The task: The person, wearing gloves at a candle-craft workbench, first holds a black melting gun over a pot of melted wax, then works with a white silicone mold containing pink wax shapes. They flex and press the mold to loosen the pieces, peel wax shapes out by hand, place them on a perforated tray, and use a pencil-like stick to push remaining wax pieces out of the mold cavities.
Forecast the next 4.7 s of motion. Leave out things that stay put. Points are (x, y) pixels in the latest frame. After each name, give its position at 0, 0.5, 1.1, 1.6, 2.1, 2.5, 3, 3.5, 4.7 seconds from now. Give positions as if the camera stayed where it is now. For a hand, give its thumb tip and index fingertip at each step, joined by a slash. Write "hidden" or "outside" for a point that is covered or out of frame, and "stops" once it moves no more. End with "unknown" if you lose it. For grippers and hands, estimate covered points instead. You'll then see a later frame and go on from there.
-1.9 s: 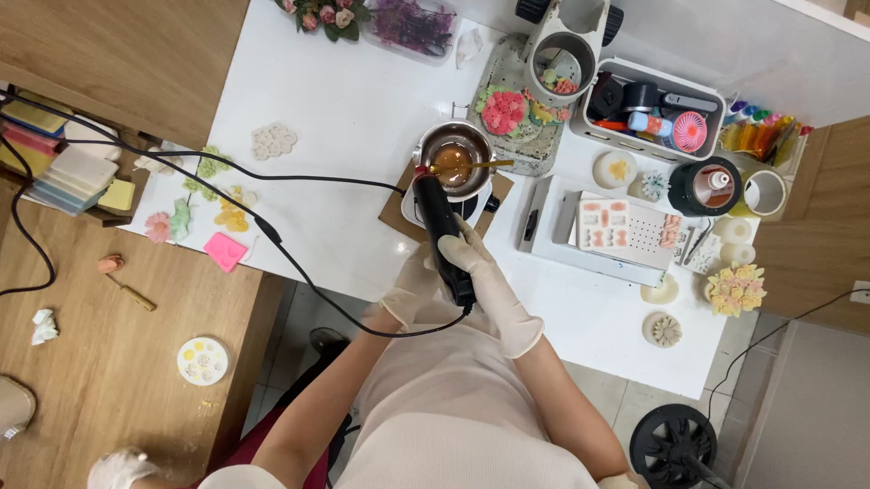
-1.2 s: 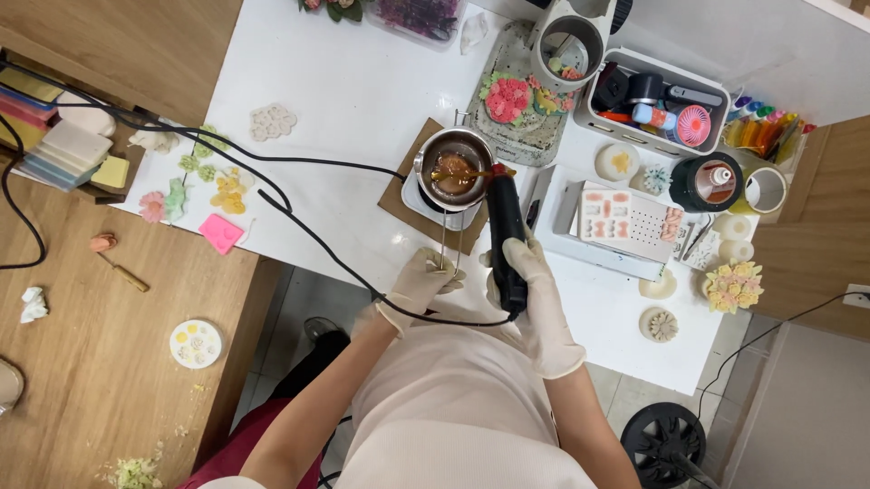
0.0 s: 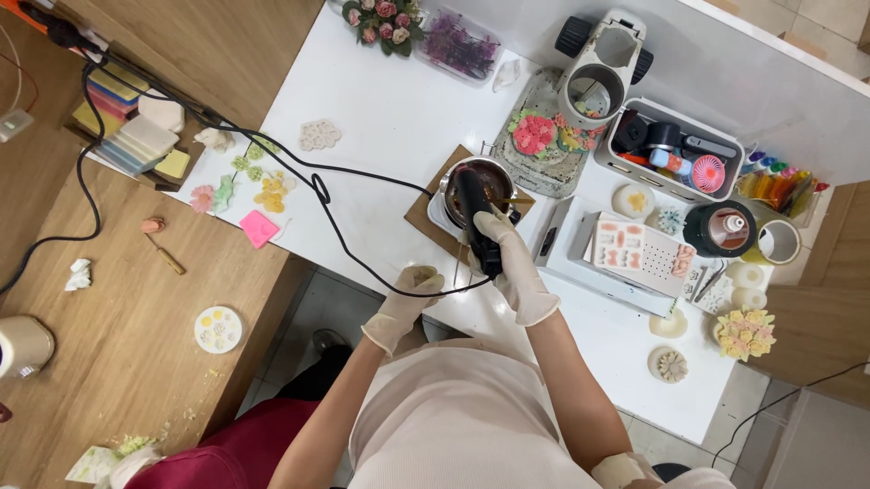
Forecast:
black heat gun with red nozzle: (478, 220) (496, 224) (503, 224) (445, 248) (425, 243) (413, 243) (413, 241) (408, 243) (343, 204)
left hand: (440, 279)/(435, 273) (438, 281)/(434, 276) (445, 285)/(442, 275) (415, 230)/(453, 237) (415, 236)/(429, 228) (405, 240)/(417, 231) (406, 237)/(418, 228) (401, 235)/(414, 224) (326, 228)/(350, 211)
right hand: (482, 216)/(474, 211) (499, 217)/(489, 217) (509, 220)/(499, 228) (443, 279)/(438, 228) (431, 286)/(437, 224) (420, 288)/(420, 227) (416, 295)/(421, 225) (429, 242)/(417, 242) (420, 233)/(409, 238)

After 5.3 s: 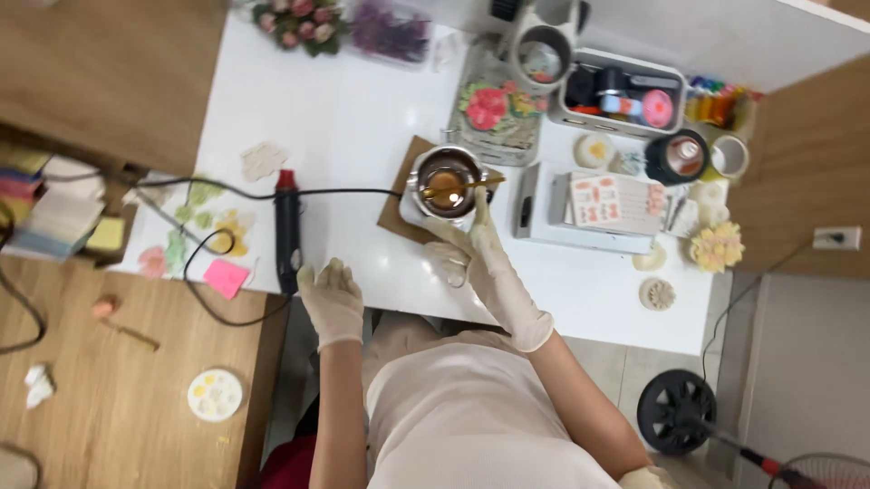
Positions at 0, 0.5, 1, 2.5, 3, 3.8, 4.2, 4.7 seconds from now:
white silicone mold with pink wax shapes: (598, 202) (598, 202) (598, 202) (598, 202) (602, 206) (589, 205) (590, 206) (636, 210)
left hand: (309, 268)/(332, 260) (668, 385)/(656, 360) (730, 406)/(712, 398) unknown
right hand: (481, 228)/(481, 192) (813, 286)/(817, 280) (829, 278)/(766, 250) (718, 205)/(684, 187) (600, 234)/(668, 176) (593, 232)/(671, 175) (585, 222)/(672, 180) (659, 244)/(756, 166)

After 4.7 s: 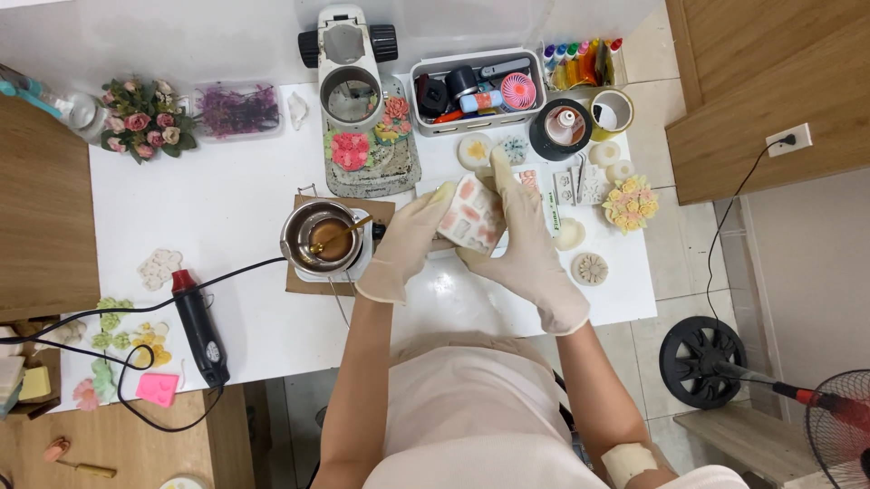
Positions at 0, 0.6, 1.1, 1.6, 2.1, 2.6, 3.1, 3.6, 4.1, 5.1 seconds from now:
white silicone mold with pink wax shapes: (472, 213) (496, 164) (498, 203) (490, 223) (500, 216) (510, 227) (521, 235) (519, 236) (517, 239) (507, 231)
left hand: (444, 192)/(460, 193) (449, 185)/(458, 170) (428, 205)/(451, 182) (442, 186)/(458, 188) (455, 188)/(475, 196) (471, 200)/(475, 202) (482, 214)/(482, 211) (477, 214)/(481, 211) (460, 199)/(475, 202) (460, 193)/(463, 170)
right hand: (464, 254)/(504, 155) (545, 205)/(526, 174) (578, 220)/(537, 187) (549, 203)/(521, 193) (507, 205)/(504, 189) (507, 210)/(510, 190) (520, 216)/(514, 187) (516, 217)/(513, 187) (513, 216)/(508, 189) (502, 209)/(498, 186)

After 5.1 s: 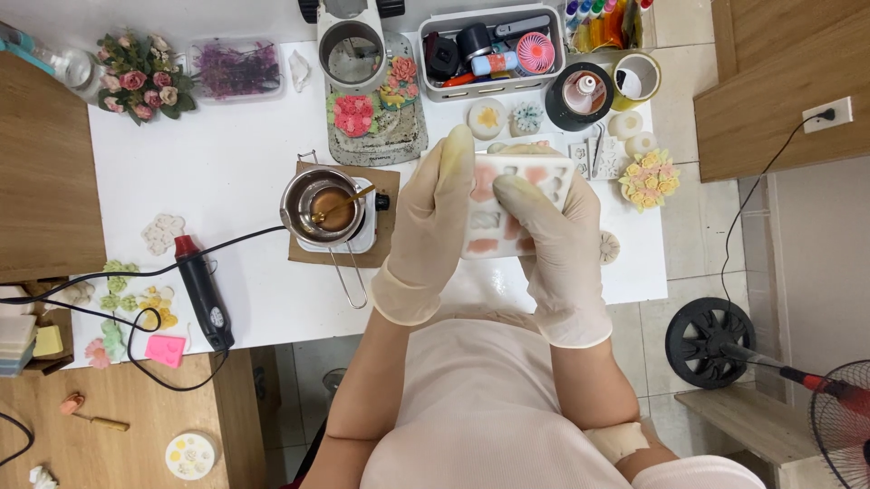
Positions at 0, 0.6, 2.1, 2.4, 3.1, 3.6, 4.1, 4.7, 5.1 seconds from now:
white silicone mold with pink wax shapes: (513, 205) (513, 203) (517, 189) (518, 187) (517, 192) (516, 193) (514, 195) (518, 179) (516, 168)
left hand: (462, 164)/(467, 138) (461, 159)/(468, 133) (462, 156)/(482, 171) (465, 153)/(480, 170) (462, 158)/(482, 168) (463, 159)/(482, 170) (465, 158)/(480, 177) (451, 194)/(444, 147) (446, 152)/(483, 139)
right hand: (507, 183)/(503, 157) (507, 181)/(506, 154) (507, 183)/(514, 153) (508, 180)/(515, 152) (505, 187)/(512, 143) (506, 187)/(509, 149) (509, 186)/(514, 165) (562, 152)/(537, 132) (579, 144)/(543, 126)

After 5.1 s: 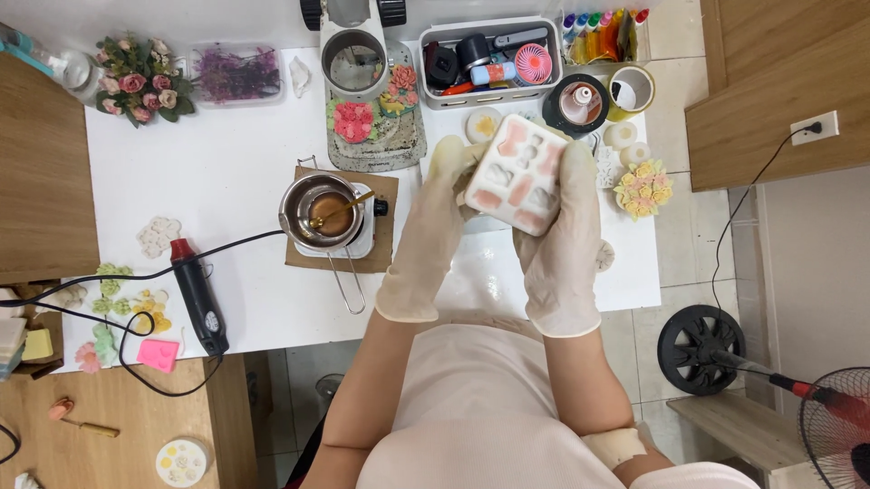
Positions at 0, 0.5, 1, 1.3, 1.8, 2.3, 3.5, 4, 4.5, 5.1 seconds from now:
white silicone mold with pink wax shapes: (518, 175) (492, 177) (488, 162) (521, 170) (540, 152) (538, 152) (539, 152) (536, 155) stops
left hand: (449, 158)/(486, 146) (436, 148)/(468, 148) (420, 151)/(464, 138) (462, 176)/(479, 172) (478, 180)/(496, 168) (477, 178)/(498, 194) (474, 173)/(493, 172) (486, 169)/(487, 196) (484, 173)/(494, 195) (479, 181)/(498, 176)
right hand: (581, 153)/(545, 134) (549, 150)/(521, 145) (530, 175)/(516, 152) (577, 141)/(545, 127) (551, 162)/(538, 144) (540, 170)/(541, 138) (531, 173)/(541, 133) (536, 177)/(540, 133) (532, 180)/(541, 141) (532, 179)/(538, 144)

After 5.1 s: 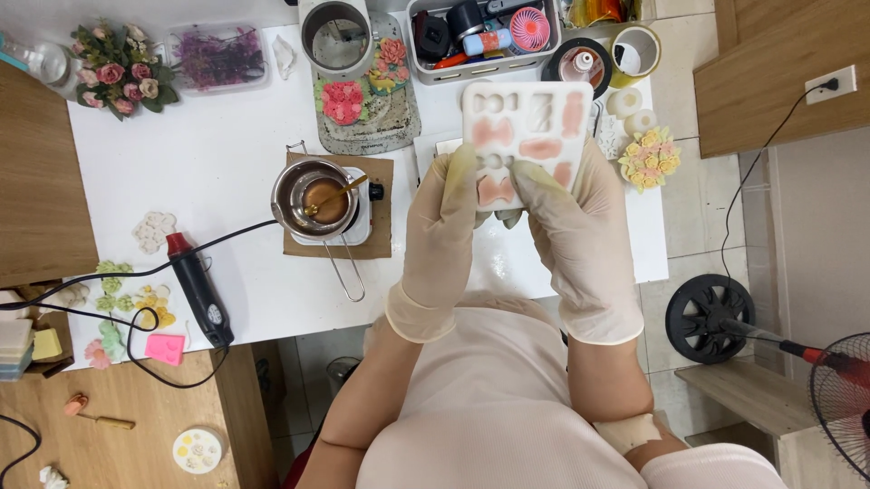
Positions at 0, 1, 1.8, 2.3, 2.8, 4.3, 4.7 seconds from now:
white silicone mold with pink wax shapes: (525, 145) (523, 142) (527, 143) (528, 144) (522, 142) (515, 196) (497, 224)
left hand: (468, 170)/(489, 163) (457, 185)/(469, 164) (455, 179)/(477, 166) (461, 180)/(482, 172) (451, 186)/(468, 162) (443, 179)/(475, 167) (451, 196)/(477, 182)
right hand: (525, 167)/(530, 127) (525, 166)/(530, 128) (524, 167)/(528, 136) (524, 166)/(525, 137) (516, 166)/(519, 138) (539, 178)/(545, 143) (546, 183)/(523, 171)

